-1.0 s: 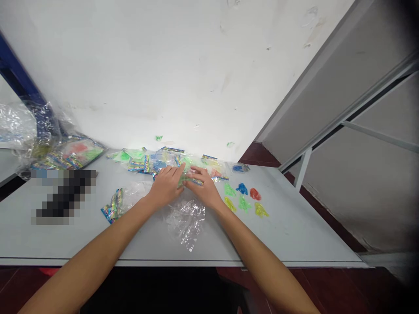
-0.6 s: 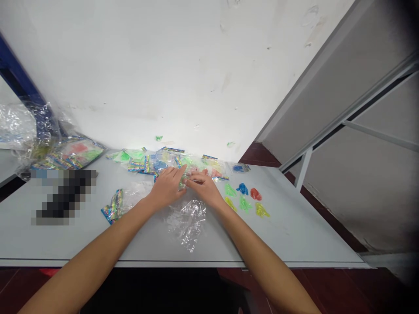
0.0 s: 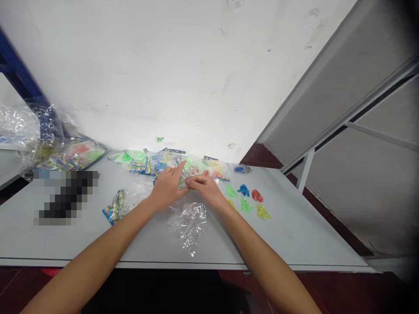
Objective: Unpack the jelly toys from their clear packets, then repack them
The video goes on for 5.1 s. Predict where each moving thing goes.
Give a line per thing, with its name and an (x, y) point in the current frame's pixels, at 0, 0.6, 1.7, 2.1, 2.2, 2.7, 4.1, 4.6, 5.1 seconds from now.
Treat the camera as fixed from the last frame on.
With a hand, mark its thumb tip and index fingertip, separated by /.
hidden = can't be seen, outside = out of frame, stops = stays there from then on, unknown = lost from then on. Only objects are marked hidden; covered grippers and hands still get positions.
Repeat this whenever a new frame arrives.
clear packet with green jelly toy: (183, 184) (180, 188) (183, 189) (182, 190) (182, 190) (182, 190) (208, 171) stops
left hand: (189, 185)/(187, 162) (188, 173)/(187, 174) (184, 165)/(183, 175) (186, 170)/(186, 175) (187, 172)/(187, 176) (188, 176)/(187, 178) unknown
right hand: (187, 181)/(186, 185) (191, 175)/(191, 178) (195, 175)/(192, 173) (192, 173)/(191, 172) (190, 175)/(190, 176) (189, 176)/(188, 178) (234, 179)/(230, 177) unknown

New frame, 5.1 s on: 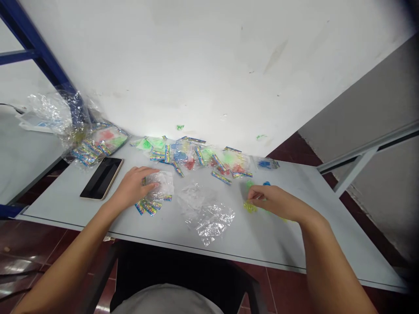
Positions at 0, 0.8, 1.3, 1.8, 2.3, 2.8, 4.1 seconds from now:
yellow jelly toy: (249, 206) (220, 166) (218, 173) (223, 168) (221, 169) (221, 172) (207, 176)
clear plastic wrapping film: (215, 222) (215, 222) (215, 222) (215, 222) (215, 222) (219, 220) (201, 170)
empty clear packet with colorful header: hidden hidden (250, 250) (247, 258) (151, 194) (155, 193) hidden
left hand: (158, 182)/(160, 172) (194, 198)/(198, 192) (222, 235)/(217, 237) (244, 275)/(247, 276) (136, 183)/(146, 185) (221, 229)/(211, 218) (201, 161)/(205, 165)
right hand: (253, 194)/(259, 197) (223, 166)/(221, 165) (220, 170)/(218, 170) (226, 165)/(225, 164) (226, 166)/(225, 165) (224, 168)/(223, 167) (209, 172)/(209, 172)

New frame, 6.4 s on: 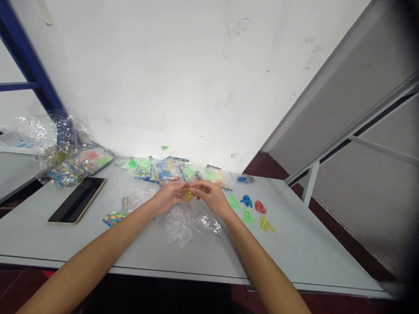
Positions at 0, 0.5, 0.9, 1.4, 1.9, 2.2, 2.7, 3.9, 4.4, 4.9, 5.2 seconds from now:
yellow jelly toy: (188, 195) (189, 194) (192, 195) (189, 193) (186, 194) (188, 192) (191, 194) (190, 188) (185, 186) (186, 191) (185, 190)
left hand: (188, 182)/(193, 187) (190, 185)/(191, 189) (194, 194)/(194, 195) (191, 187)/(191, 192) (186, 180)/(188, 185) (188, 180)/(191, 186) (194, 191)/(193, 194) (189, 185)/(188, 188) (184, 180)/(179, 183) (187, 183)/(187, 185) (181, 174)/(184, 182)
right hand: (191, 189)/(189, 187) (193, 188)/(189, 187) (194, 188)/(191, 188) (193, 187)/(192, 185) (191, 189)/(188, 189) (193, 187)/(191, 187) (193, 187)/(193, 186) (196, 182)/(200, 181) (191, 186)/(195, 182) (197, 185)/(194, 185) (197, 187)/(192, 188)

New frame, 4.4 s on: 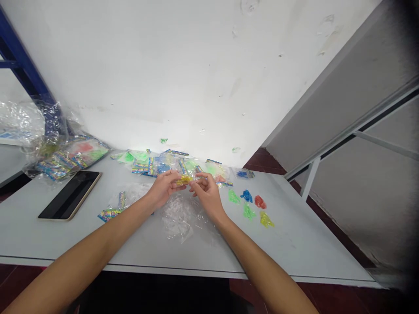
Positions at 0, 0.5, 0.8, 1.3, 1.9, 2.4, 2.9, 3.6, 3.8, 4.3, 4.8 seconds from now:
left hand: (184, 175)/(179, 177) (187, 177)/(187, 180) (181, 168)/(183, 176) (185, 177)/(185, 180) (188, 177)/(187, 180) (190, 179)/(189, 183) (193, 187)/(188, 189) (191, 184)/(188, 185) stops
right hand: (191, 181)/(196, 176) (198, 180)/(194, 180) (198, 182)/(192, 183) (198, 186)/(190, 184) (188, 183)/(186, 184) (190, 182)/(188, 185) (192, 181)/(191, 184) (190, 182)/(191, 187) (191, 182)/(192, 185) (190, 182)/(190, 184) (189, 183)/(190, 188)

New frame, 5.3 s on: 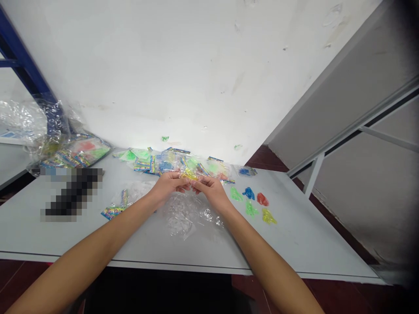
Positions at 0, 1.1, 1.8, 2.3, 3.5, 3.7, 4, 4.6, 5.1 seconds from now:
left hand: (191, 180)/(190, 183) (191, 179)/(187, 184) (191, 178)/(190, 182) (192, 179)/(192, 180) (190, 173)/(188, 180) (191, 173)/(187, 180) (189, 171)/(186, 178) (191, 177)/(187, 182) (193, 181)/(188, 186)
right hand: (191, 181)/(193, 188) (195, 178)/(195, 181) (191, 181)/(191, 182) (192, 181)/(191, 182) (198, 175)/(197, 181) (199, 174)/(197, 176) (197, 176)/(196, 178) (200, 174)/(199, 175) (200, 175)/(200, 175)

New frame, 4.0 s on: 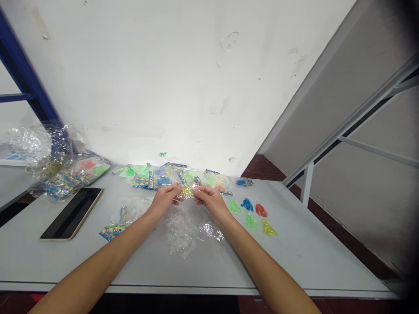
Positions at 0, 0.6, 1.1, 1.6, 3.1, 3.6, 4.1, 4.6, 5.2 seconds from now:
yellow jelly toy: (188, 191) (189, 190) (189, 191) (188, 192) (186, 212) (179, 224) (190, 213) (194, 205) (184, 204)
clear plastic wrapping film: (188, 191) (189, 190) (189, 191) (188, 192) (186, 211) (179, 222) (189, 213) (194, 205) (184, 204)
empty clear packet with colorful header: (127, 218) (127, 218) (127, 218) (127, 218) (127, 218) (131, 217) (138, 195) (169, 200) (177, 214)
left hand: (186, 185)/(184, 193) (188, 191)/(184, 197) (190, 195)/(186, 200) (189, 194)/(185, 201) (126, 216)/(112, 213) (123, 206)/(106, 216) (145, 185)/(139, 181) (178, 186)/(174, 192) (186, 198)/(185, 202)
right hand: (194, 190)/(194, 192) (197, 188)/(196, 189) (197, 188)/(197, 188) (197, 189)/(197, 188) (190, 202)/(191, 202) (182, 215)/(182, 208) (192, 204)/(191, 201) (191, 194)/(193, 194) (188, 200)/(187, 200)

